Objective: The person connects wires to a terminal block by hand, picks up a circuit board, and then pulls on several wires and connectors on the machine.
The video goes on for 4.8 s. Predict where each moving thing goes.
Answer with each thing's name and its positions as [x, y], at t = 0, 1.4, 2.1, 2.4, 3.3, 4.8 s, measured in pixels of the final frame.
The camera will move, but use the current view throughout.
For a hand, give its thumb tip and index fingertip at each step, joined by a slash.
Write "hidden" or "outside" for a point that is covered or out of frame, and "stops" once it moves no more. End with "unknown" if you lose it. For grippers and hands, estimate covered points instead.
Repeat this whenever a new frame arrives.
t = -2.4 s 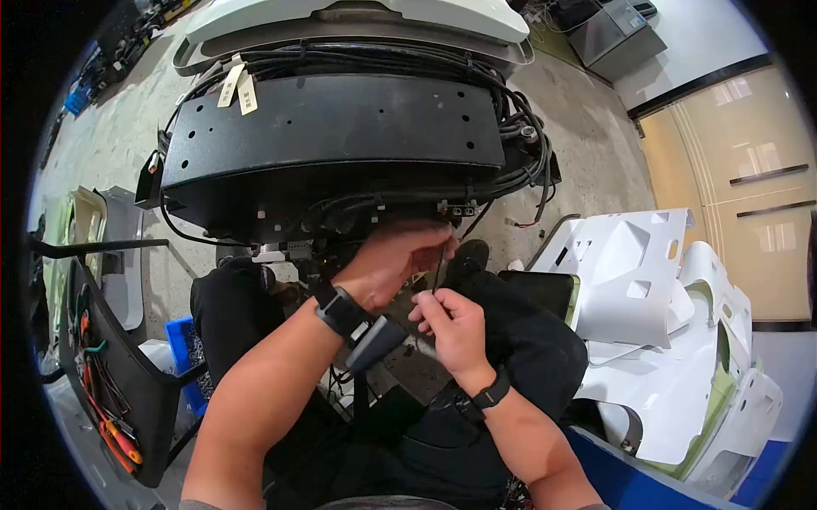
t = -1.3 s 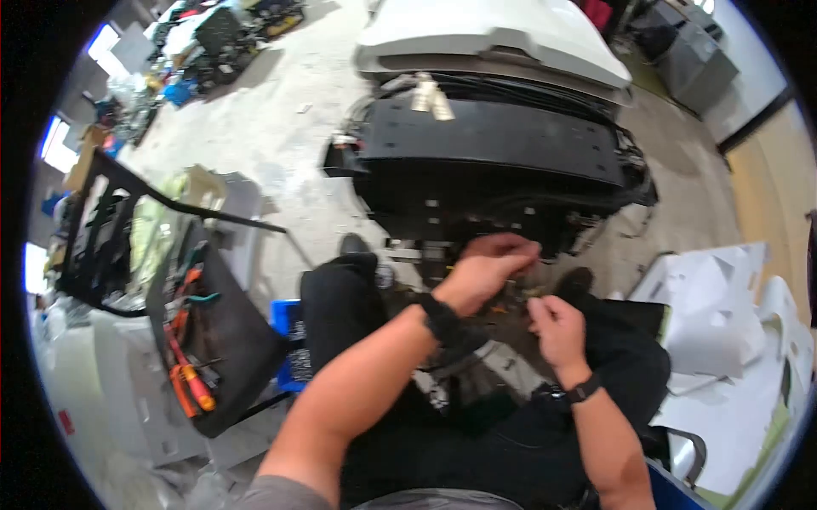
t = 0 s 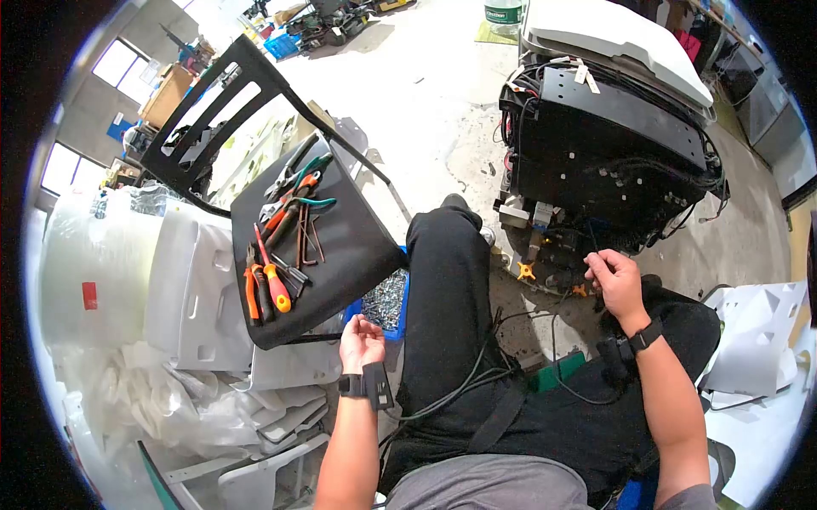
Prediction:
thin black hex key: [594, 238] [667, 232] [651, 226] [647, 228] [643, 224] [670, 225]
left hand: [352, 317]/[356, 316] [635, 221]/[632, 215] [656, 226]/[651, 226] [649, 227]/[644, 226] [648, 219]/[645, 218] [672, 220]/[668, 222]
right hand: [591, 256]/[589, 268] [664, 254]/[650, 252] [653, 252]/[641, 254] [652, 252]/[641, 246] [644, 239]/[634, 238] [673, 241]/[661, 243]

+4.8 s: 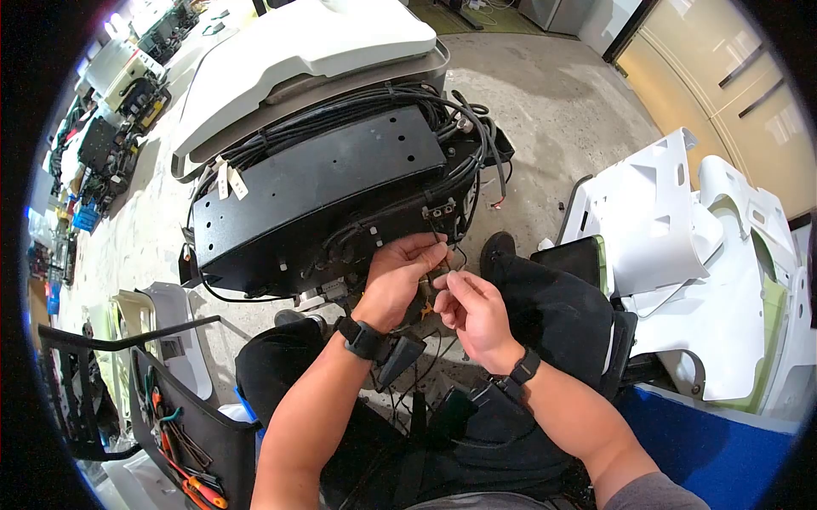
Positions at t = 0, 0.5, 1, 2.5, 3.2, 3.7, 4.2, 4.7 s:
left hand: [442, 246]/[444, 241] [444, 249]/[444, 240] [443, 251]/[444, 254] [449, 257]/[447, 257] [443, 255]/[449, 249] [448, 256]/[448, 247] [443, 255]/[447, 241] [448, 260]/[447, 251]
right hand: [456, 273]/[441, 284] [442, 279]/[438, 291] [439, 284]/[442, 289] [439, 290]/[441, 285] [458, 276]/[442, 284] [468, 265]/[453, 279] [451, 276]/[444, 283] [455, 270]/[444, 283]

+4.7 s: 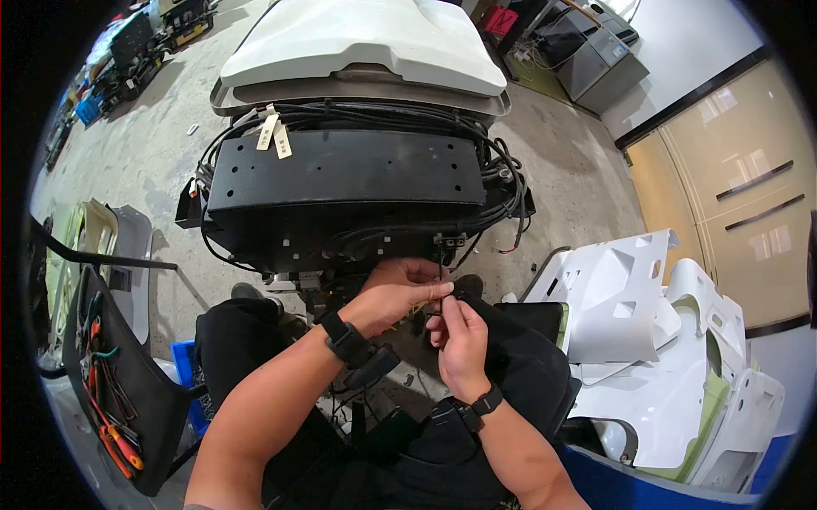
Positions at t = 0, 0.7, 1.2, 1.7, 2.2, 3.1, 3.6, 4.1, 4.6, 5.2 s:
left hand: [449, 288]/[446, 280] [443, 285]/[442, 270] [447, 286]/[446, 271] [444, 283]/[446, 270] [449, 282]/[447, 269] [442, 277]/[445, 263] [450, 284]/[444, 270] [445, 281]/[443, 266] [442, 273]/[444, 260] [440, 262]/[438, 249]

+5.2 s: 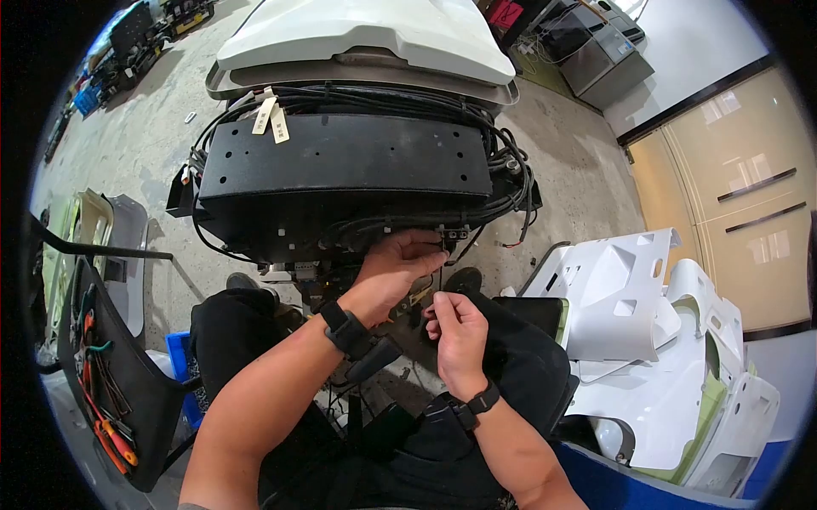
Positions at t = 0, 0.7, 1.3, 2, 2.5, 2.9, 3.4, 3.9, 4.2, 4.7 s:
thin black hex key: [442, 272] [421, 283] [402, 293] [377, 309] [326, 331] [344, 328] [340, 333] [352, 355] [405, 329] [462, 300]
left hand: [442, 255]/[439, 242] [424, 253]/[424, 252] [403, 259]/[405, 258] [207, 327]/[228, 312] unknown
right hand: [441, 295]/[431, 299] [420, 310]/[413, 316] [411, 320]/[410, 322] [389, 344]/[385, 345] [342, 356]/[344, 354] [360, 355]/[361, 354] [355, 358]/[356, 356] [371, 377]/[370, 370] [422, 364]/[414, 359] [466, 333]/[448, 334]

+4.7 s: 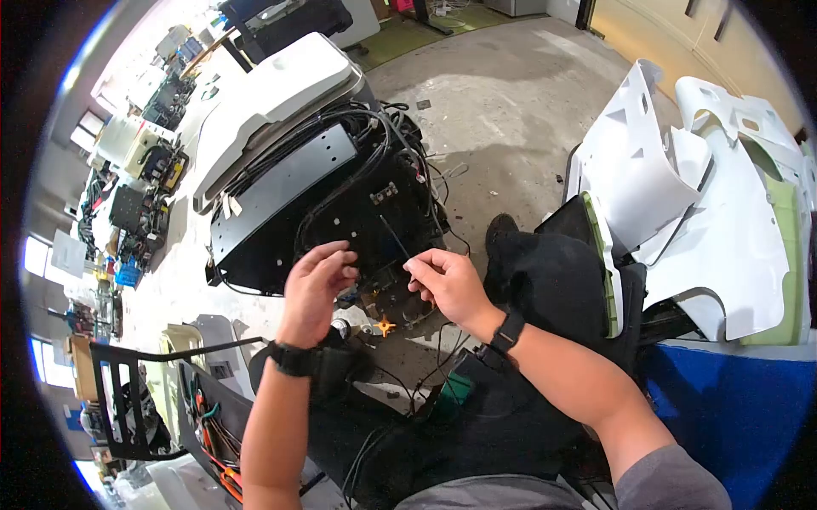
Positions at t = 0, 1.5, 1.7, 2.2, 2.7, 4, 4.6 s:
thin black hex key: [396, 238] [411, 218] [412, 219] [411, 211] [410, 211] [418, 219] [416, 215]
left hand: [336, 253]/[345, 244] [405, 210]/[410, 207] [406, 208]/[410, 206] [407, 205]/[414, 205] [414, 211]/[419, 215] stops
right hand: [411, 262]/[406, 271] [424, 231]/[415, 247] [425, 231]/[416, 247] [420, 226]/[412, 241] [420, 234]/[419, 244] [439, 237]/[438, 225] [426, 226]/[421, 231]

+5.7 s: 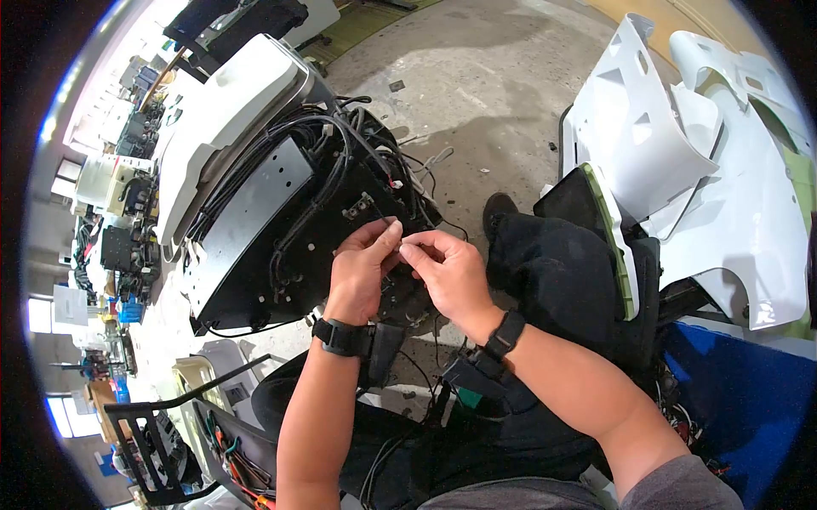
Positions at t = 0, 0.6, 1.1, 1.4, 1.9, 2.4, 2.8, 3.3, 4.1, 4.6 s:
thin black hex key: [391, 229] [394, 231] [391, 231] [393, 229] [391, 228] [394, 229] [391, 229] [390, 229] [387, 233] [384, 250]
left hand: [394, 225]/[398, 222] [391, 228]/[392, 215] [395, 227]/[398, 221] [394, 224]/[398, 221] [390, 229]/[394, 218] [393, 226]/[394, 220] [389, 230]/[391, 218] [388, 230]/[392, 222] [391, 236]/[392, 223] [369, 232]/[382, 220]
right hand: [407, 247]/[405, 245] [427, 232]/[408, 255] [408, 248]/[402, 254] [417, 239]/[409, 253] [411, 240]/[398, 262] [423, 236]/[410, 255] [409, 246]/[397, 265] [407, 248]/[401, 258] [400, 261]/[394, 269] [399, 274]/[399, 279]

